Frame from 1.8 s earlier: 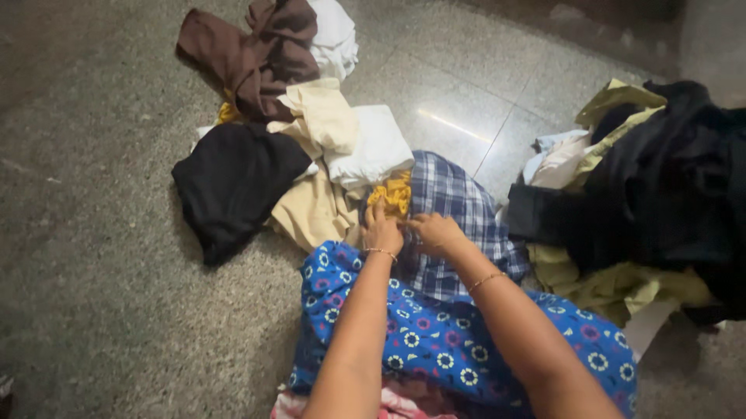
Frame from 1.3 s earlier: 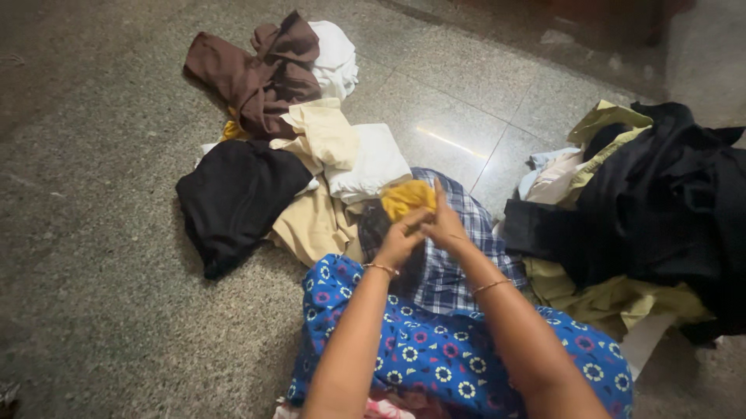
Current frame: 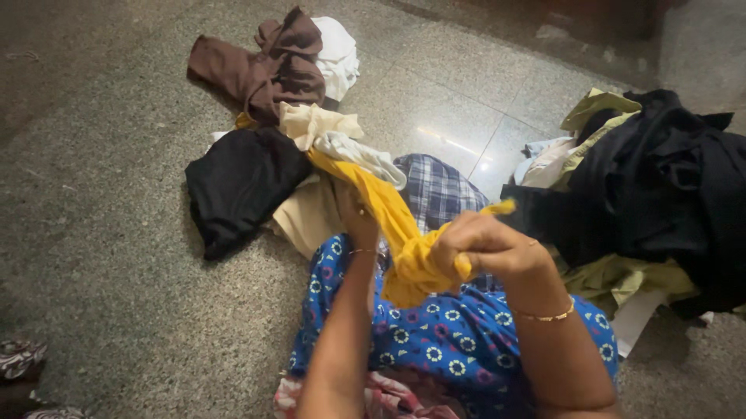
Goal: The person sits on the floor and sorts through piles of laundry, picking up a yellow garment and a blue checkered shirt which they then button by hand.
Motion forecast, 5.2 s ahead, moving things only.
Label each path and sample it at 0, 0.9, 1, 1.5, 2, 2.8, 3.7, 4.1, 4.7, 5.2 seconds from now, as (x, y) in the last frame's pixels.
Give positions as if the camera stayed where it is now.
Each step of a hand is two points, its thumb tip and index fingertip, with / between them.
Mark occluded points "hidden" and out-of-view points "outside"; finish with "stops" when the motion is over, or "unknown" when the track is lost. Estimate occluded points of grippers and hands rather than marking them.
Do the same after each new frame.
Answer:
yellow garment: (408, 247) (399, 215) (403, 211) (553, 174) (422, 213) (440, 178) (371, 197) (437, 190) (538, 168) (484, 139)
left hand: (369, 196)/(355, 180) (374, 202)/(358, 180) (363, 190)/(342, 174) (384, 183)/(380, 163) (436, 211)/(435, 182) (431, 250)/(425, 233) (388, 216)/(384, 199) (403, 217)/(401, 215) (397, 227)/(388, 220) (421, 259)/(417, 254)
right hand: (474, 264)/(474, 270) (416, 196)/(409, 191) (433, 185)/(426, 189) (557, 147)/(552, 144) (449, 188)/(441, 182) (466, 183)/(459, 148) (399, 234)/(398, 187) (460, 192)/(462, 161) (587, 156)/(645, 130) (452, 192)/(458, 157)

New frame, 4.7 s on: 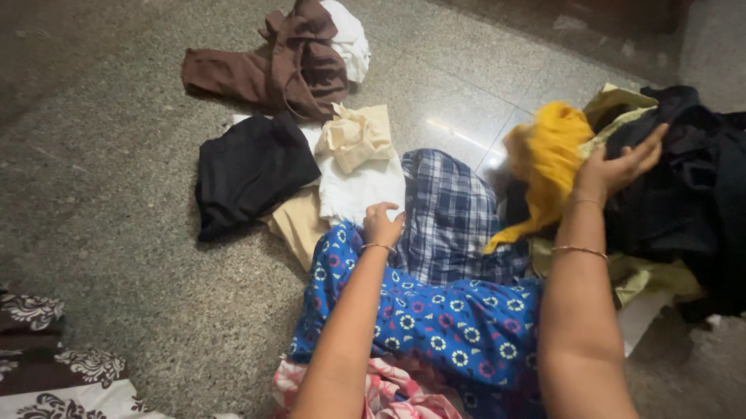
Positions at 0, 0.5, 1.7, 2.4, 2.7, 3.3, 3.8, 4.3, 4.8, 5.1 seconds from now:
yellow garment: (550, 161) (497, 129) (497, 129) (455, 163) (447, 162) (448, 198) (456, 203) (507, 193) (483, 183) (508, 191)
left hand: (404, 215)/(395, 207) (426, 248)/(422, 243) (420, 218)/(417, 205) (418, 207)/(423, 199) (423, 213)/(418, 202) (377, 196)/(366, 187) (372, 196)/(343, 184) (423, 218)/(417, 191) (387, 211)/(395, 190) (433, 239)/(411, 188)
right hand: (602, 150)/(664, 124) (461, 182)/(470, 145) (476, 195)/(494, 168) (429, 225)/(419, 220) (434, 215)/(425, 182) (494, 202)/(497, 204) (493, 192)/(499, 186) (431, 200)/(440, 193) (549, 154)/(548, 148) (451, 171)/(452, 168)

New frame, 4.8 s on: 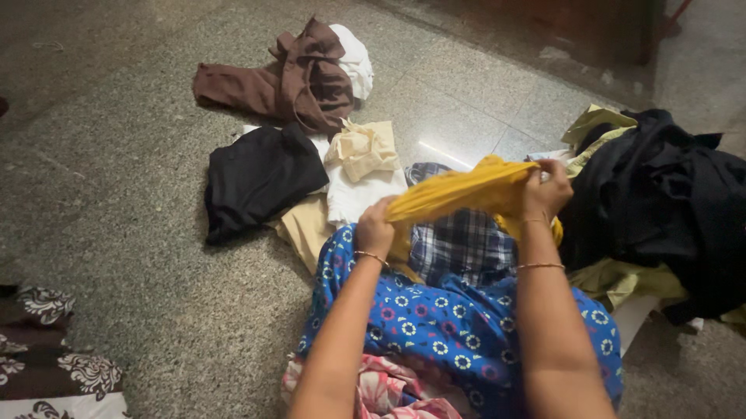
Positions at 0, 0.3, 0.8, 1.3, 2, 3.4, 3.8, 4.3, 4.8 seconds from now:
yellow garment: (478, 192) (502, 198) (441, 238) (429, 185) (449, 171) (563, 194) (537, 210) (562, 212) (536, 218)
left hand: (387, 217)/(395, 197) (431, 243)/(411, 195) (408, 218)/(403, 198) (449, 252)/(447, 234) (371, 199)/(367, 186) (410, 225)/(396, 211) (421, 236)/(409, 221) (421, 233)/(410, 219) (429, 236)/(420, 215)
right hand: (537, 165)/(536, 160) (450, 177)/(451, 175) (419, 216)/(419, 200) (424, 187)/(425, 161) (518, 153)/(554, 138) (562, 204)/(592, 181) (547, 202)/(544, 205) (595, 199)/(601, 227) (536, 201)/(541, 202)

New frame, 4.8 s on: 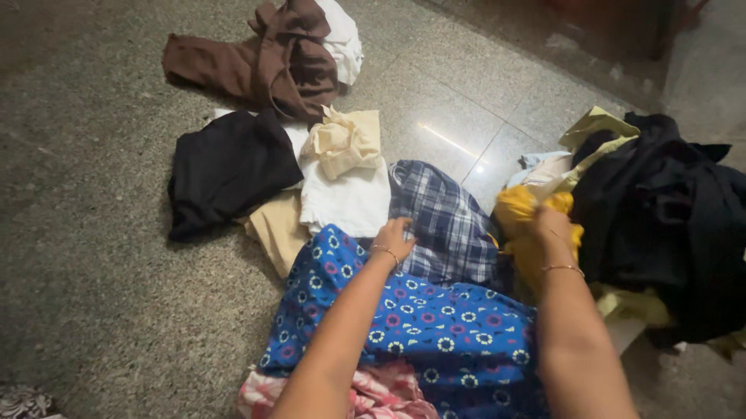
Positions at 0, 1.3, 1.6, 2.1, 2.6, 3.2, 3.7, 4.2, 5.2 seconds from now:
yellow garment: (530, 227) (469, 253) (495, 213) (437, 234) (551, 207) (537, 215) (543, 231) stops
blue checkered shirt: (445, 225) (445, 225) (445, 225) (445, 225) (445, 225) (445, 225) (430, 232) (444, 186) (425, 213)
left hand: (416, 240)/(409, 218) (462, 202)/(458, 170) (462, 193)/(450, 177) (408, 228)/(399, 208) (401, 242)/(395, 225) (411, 248)/(397, 225) (409, 231)/(402, 223) (392, 169)/(388, 166) (387, 236)/(369, 198)
right hand: (532, 210)/(537, 210) (488, 208)/(487, 193) (520, 184)/(550, 163) (475, 207)/(471, 190) (534, 196)/(539, 191) (506, 212)/(515, 205) (455, 226)/(462, 216) (516, 144)/(514, 148) (435, 253)/(439, 225)

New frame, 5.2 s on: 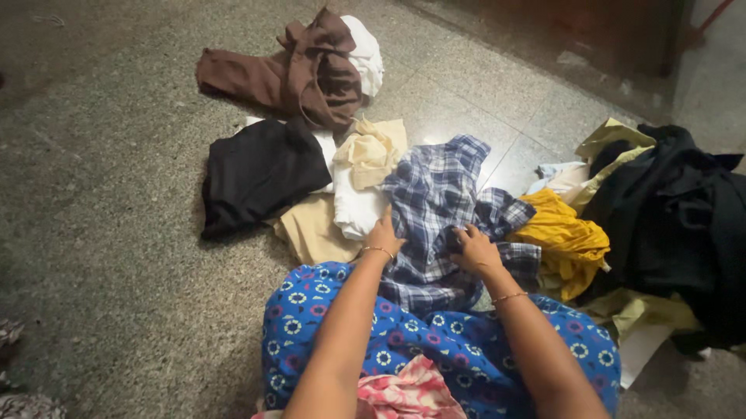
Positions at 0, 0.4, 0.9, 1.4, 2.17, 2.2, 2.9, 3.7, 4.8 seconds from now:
blue checkered shirt: (441, 221) (440, 222) (452, 223) (455, 238) (446, 241) (446, 241) (434, 245) (421, 224) (431, 237)
left hand: (404, 243)/(387, 206) (401, 231)/(396, 198) (427, 242)/(443, 223) (438, 243)/(436, 239) (412, 227)/(413, 212) (413, 228)/(414, 213) (411, 229)/(415, 224) (369, 190)/(388, 190) (428, 228)/(428, 217)
right hand: (453, 259)/(456, 232) (451, 258)/(454, 236) (462, 227)/(462, 216) (466, 238)/(463, 217) (437, 275)/(431, 264) (435, 275)/(431, 265) (441, 241)/(433, 232) (384, 238)/(399, 215) (451, 215)/(452, 209)

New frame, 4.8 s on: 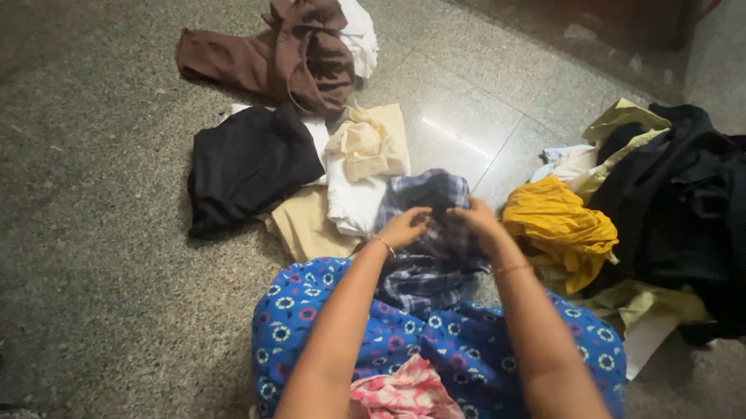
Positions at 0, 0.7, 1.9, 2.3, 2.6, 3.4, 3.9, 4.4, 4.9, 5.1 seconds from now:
blue checkered shirt: (431, 233) (435, 216) (421, 183) (427, 186) (420, 183) (448, 213) (456, 216) (430, 203) (439, 211) (438, 210)
left hand: (428, 225)/(428, 212) (373, 181)/(374, 168) (399, 230)/(396, 217) (389, 225)/(385, 212) (383, 219)/(379, 221) (449, 259)/(443, 242) (423, 231)/(417, 220) (400, 207)/(390, 173) (439, 223)/(442, 203) (431, 189)/(430, 187)
right hand: (452, 211)/(453, 205) (510, 163)/(511, 167) (406, 233)/(410, 188) (419, 201)/(409, 185) (423, 204)/(420, 198) (523, 192)/(509, 180) (545, 242)/(535, 232) (428, 282)/(417, 284) (450, 209)/(459, 189) (455, 217)/(454, 203)

